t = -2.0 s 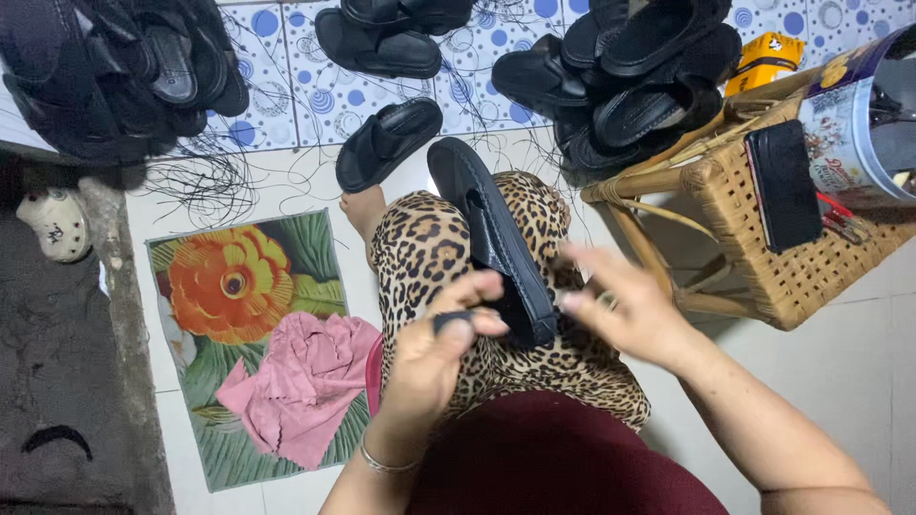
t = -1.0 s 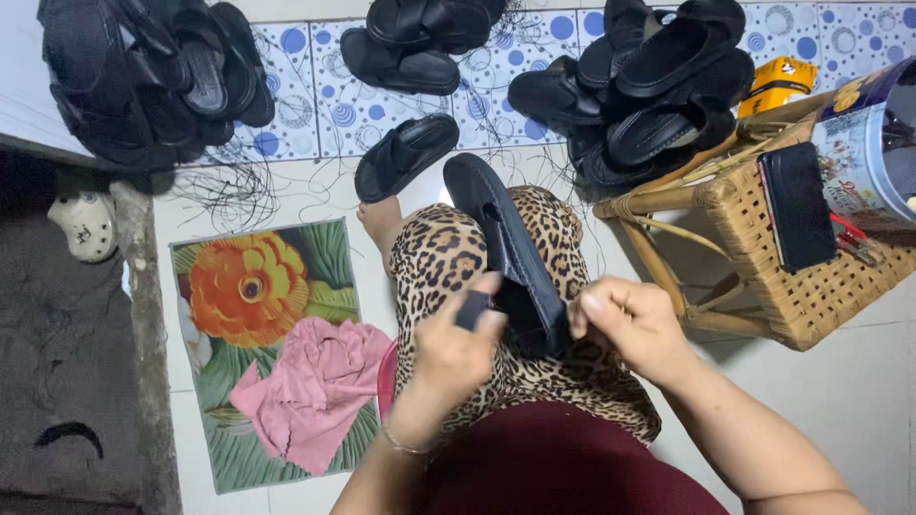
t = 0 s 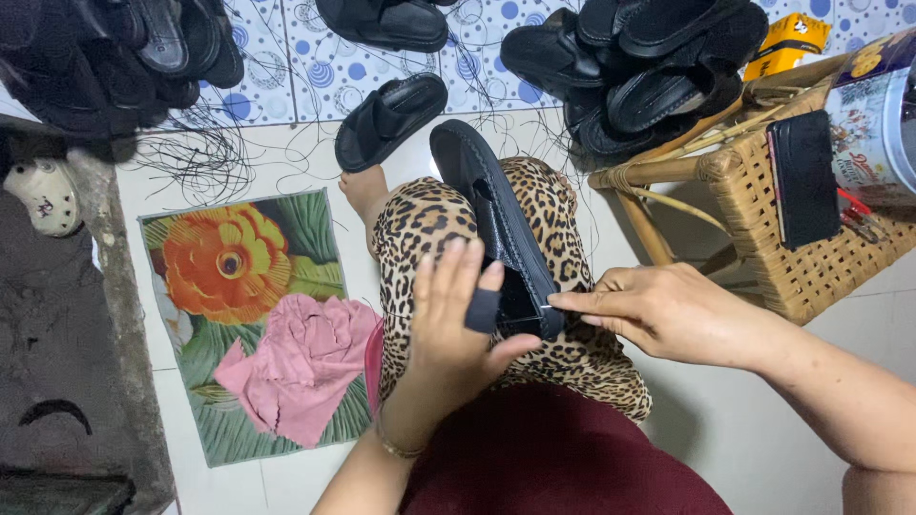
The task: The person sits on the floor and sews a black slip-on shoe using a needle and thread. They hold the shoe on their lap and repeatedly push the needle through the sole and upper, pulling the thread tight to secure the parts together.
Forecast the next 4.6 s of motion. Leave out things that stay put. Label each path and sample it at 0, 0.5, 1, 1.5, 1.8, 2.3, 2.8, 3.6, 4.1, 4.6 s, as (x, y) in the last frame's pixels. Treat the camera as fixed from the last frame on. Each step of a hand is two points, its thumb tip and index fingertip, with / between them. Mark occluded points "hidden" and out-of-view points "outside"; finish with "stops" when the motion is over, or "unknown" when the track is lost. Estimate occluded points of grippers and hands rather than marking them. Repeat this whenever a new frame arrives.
sewing awl needle: (564, 308) (569, 310) (558, 310) (546, 309) (543, 310) (641, 296) (607, 309) (765, 183) (607, 318) (578, 269)
black sewing thread: (518, 319) hidden hidden hidden (523, 311) (582, 300) (554, 321) (467, 324) (411, 325) (445, 325)
left hand: (543, 343)/(497, 267) (553, 339)/(513, 261) (554, 335)/(510, 256) (534, 370)/(528, 369) (538, 329)/(531, 321) (504, 301)/(508, 268) (512, 301)/(516, 274) (506, 373)/(468, 389) (350, 301)/(385, 284) (372, 298)/(400, 312)
right hand: (593, 326)/(549, 303) (619, 315)/(554, 301) (571, 316)/(558, 309) (566, 314)/(574, 310) (578, 322)/(568, 312) (679, 315)/(624, 282) (589, 333)/(607, 348) (736, 173)/(739, 158) (573, 317)/(563, 315) (556, 272)/(556, 294)

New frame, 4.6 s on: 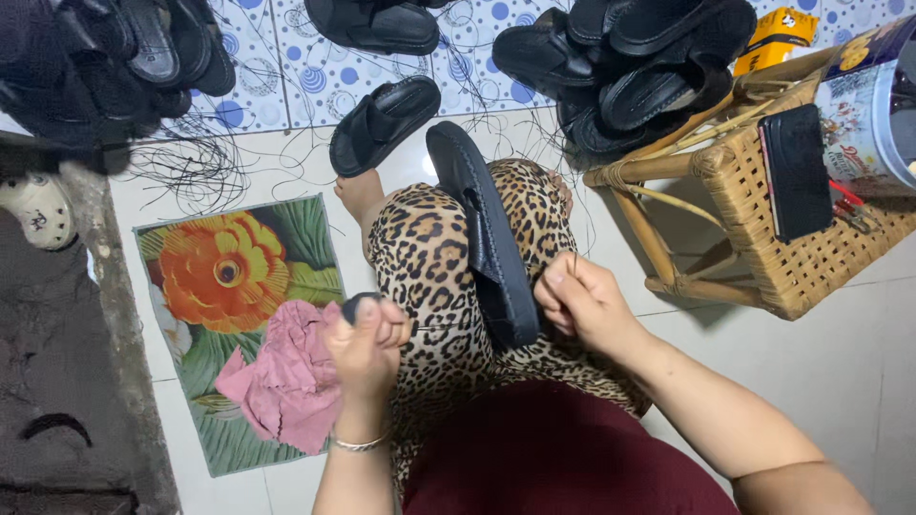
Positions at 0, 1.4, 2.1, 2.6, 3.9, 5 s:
sewing awl needle: (574, 267) (557, 303) (539, 303) (547, 300) hidden (769, 167)
left hand: (370, 302)/(398, 315) (549, 334)/(502, 256) (548, 330)/(501, 254) (547, 365)/(543, 353) (503, 304)/(505, 270) (484, 357)/(448, 378)
right hand: (552, 271)/(553, 293) (586, 306)/(550, 299) (549, 302)/(541, 299) (558, 313)/(544, 293) (576, 313)/(588, 333) (741, 158)/(756, 132)

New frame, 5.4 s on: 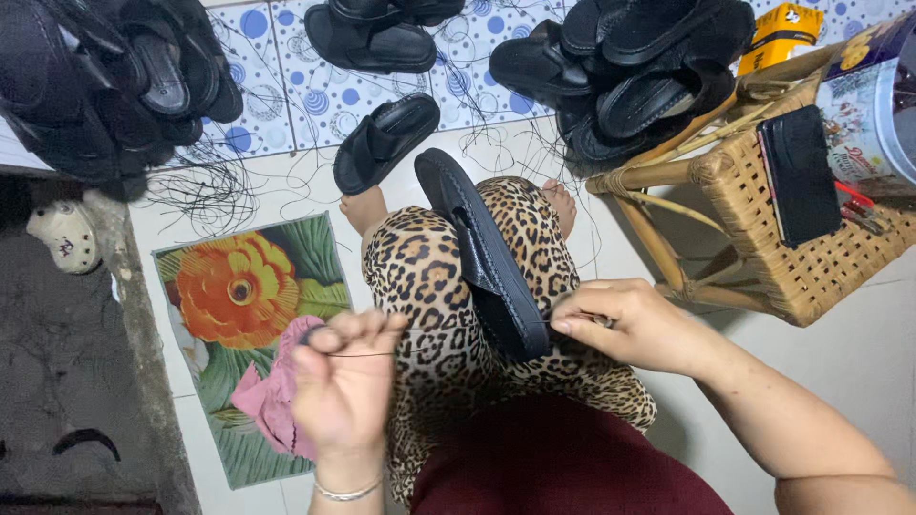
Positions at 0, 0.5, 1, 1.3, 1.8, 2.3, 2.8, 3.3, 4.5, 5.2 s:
sewing awl needle: (597, 319) (566, 277) (569, 284) (548, 316) (543, 318) (532, 320) (523, 321) (536, 315) (571, 296) (571, 305)
black sewing thread: (365, 355) (432, 342) (421, 343) (416, 344) (421, 342) hidden hidden hidden hidden (532, 317)
left hand: (303, 354)/(334, 346) (330, 309)/(356, 329) (428, 367)/(440, 372) (311, 336)/(335, 357) (319, 321)/(292, 312) (537, 346)/(481, 273) (535, 346)/(480, 273) (540, 398)/(538, 385) (566, 349)/(498, 274) (555, 335)/(503, 277)
right hand: (559, 329)/(556, 327) (537, 280)/(541, 305) (551, 306)/(534, 256) (566, 330)/(538, 304) (560, 328)/(529, 313) (584, 326)/(541, 315) (532, 324)/(532, 320) (548, 330)/(541, 312) (567, 303)/(540, 269) (597, 273)/(586, 303)

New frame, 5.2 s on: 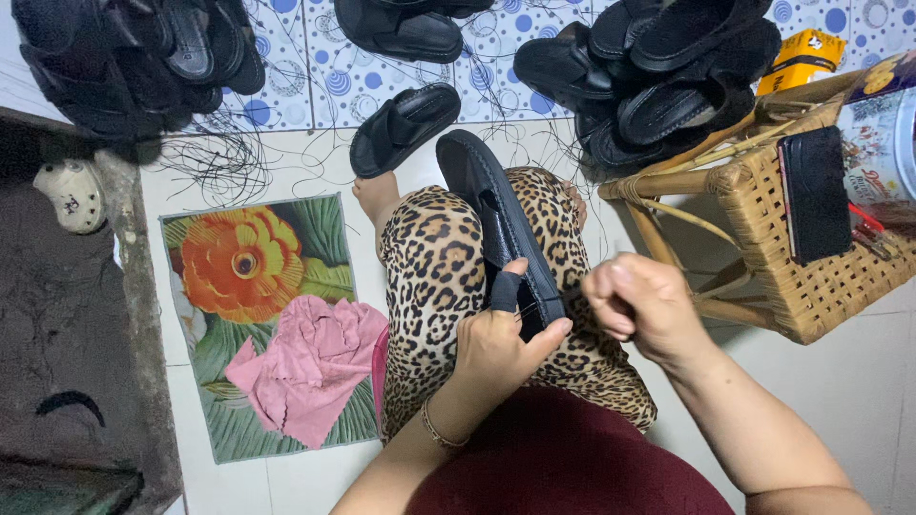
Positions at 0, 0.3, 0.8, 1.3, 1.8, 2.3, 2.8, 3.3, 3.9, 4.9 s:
black slip-on sandal: (502, 237) (499, 240) (502, 242) (500, 236) (496, 244) (496, 244) (492, 255) stops
sewing awl needle: (586, 296) (586, 300) (585, 306) (591, 309) (627, 378) (589, 280) (546, 344) (513, 343) (529, 345) (535, 344)
black sewing thread: (551, 302) hidden hidden hidden hidden (461, 321) (447, 322) (430, 324) stops
left hand: (567, 326)/(521, 264) (550, 339)/(500, 286) (515, 352)/(514, 358) (519, 326)/(505, 353) (539, 379)/(510, 380) (465, 337)/(431, 386) (509, 364)/(472, 381) (500, 366)/(466, 376) (517, 362)/(481, 367) (526, 373)/(482, 378)
right hand: (617, 266)/(602, 296) outside (558, 319)/(572, 314) (558, 292)/(587, 317) (582, 391)/(571, 369) (586, 300)/(580, 246) (555, 356)/(530, 329) (539, 363)/(503, 339) (534, 356)/(512, 336) (542, 359)/(510, 318)

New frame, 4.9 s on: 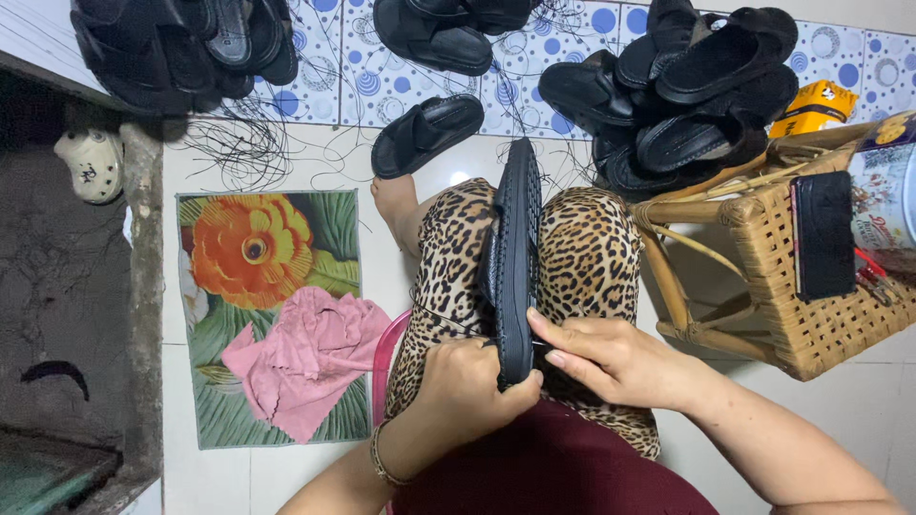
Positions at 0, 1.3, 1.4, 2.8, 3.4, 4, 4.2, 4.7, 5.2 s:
black slip-on sandal: (514, 260) (522, 262) (522, 260) (517, 255) (521, 261) (529, 255) (531, 250) (529, 250) (522, 243)
sewing awl needle: (551, 345) (566, 335) (565, 338) (556, 351) (573, 355) (590, 318) hidden hidden hidden
black sewing thread: (449, 318) hidden hidden (499, 349) hidden hidden hidden hidden hidden
left hand: (536, 376)/(492, 377) (503, 366)/(485, 377) (470, 333)/(476, 329) (546, 381)/(488, 300) (547, 362)/(505, 291) (578, 362)/(498, 286) (582, 349)/(503, 269) (571, 348)/(506, 266) (566, 333)/(497, 256)
right hand: (556, 361)/(529, 317) (562, 349)/(556, 309) (560, 355)/(553, 314) (576, 368)/(538, 323) (604, 374)/(571, 328) (599, 326)/(571, 289) (615, 288)/(599, 315) (684, 327)/(677, 364) outside

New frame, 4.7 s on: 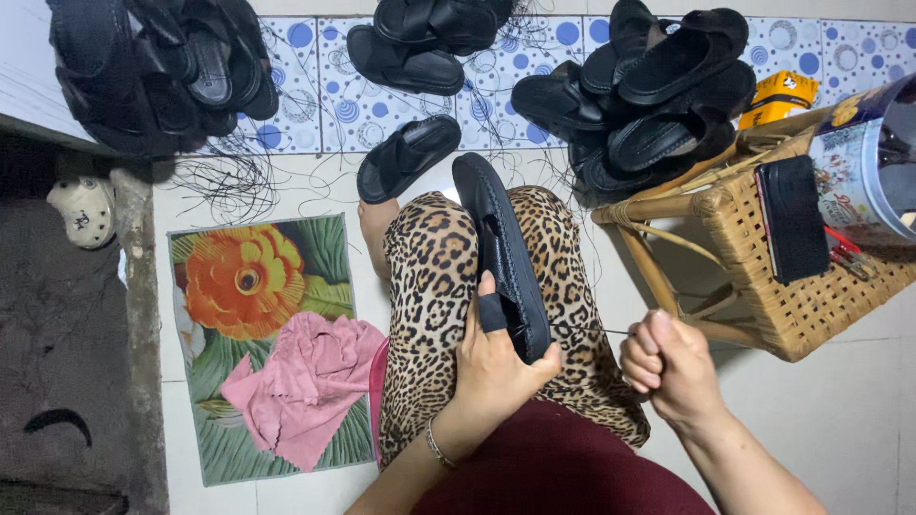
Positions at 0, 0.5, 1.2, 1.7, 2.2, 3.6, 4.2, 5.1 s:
black slip-on sandal: (502, 256) (496, 250) (497, 249) (498, 247) (510, 245) (486, 250) (490, 268) (718, 90)
sewing awl needle: hidden hidden (601, 294) (615, 306) (606, 301) (606, 319) (596, 332) (672, 233)
left hand: (553, 348)/(482, 273) (548, 334)/(474, 265) (549, 335)/(480, 267) (551, 340)/(487, 266) (477, 318)/(466, 289) (479, 308)/(458, 277) (489, 302)/(460, 270) (452, 307)/(456, 278)
right hand: (657, 317)/(655, 354) outside (590, 287)/(568, 325) (589, 294)/(584, 334) (567, 308)/(574, 262) (576, 330)/(570, 277) (561, 345)/(557, 291) (715, 178)/(710, 167)

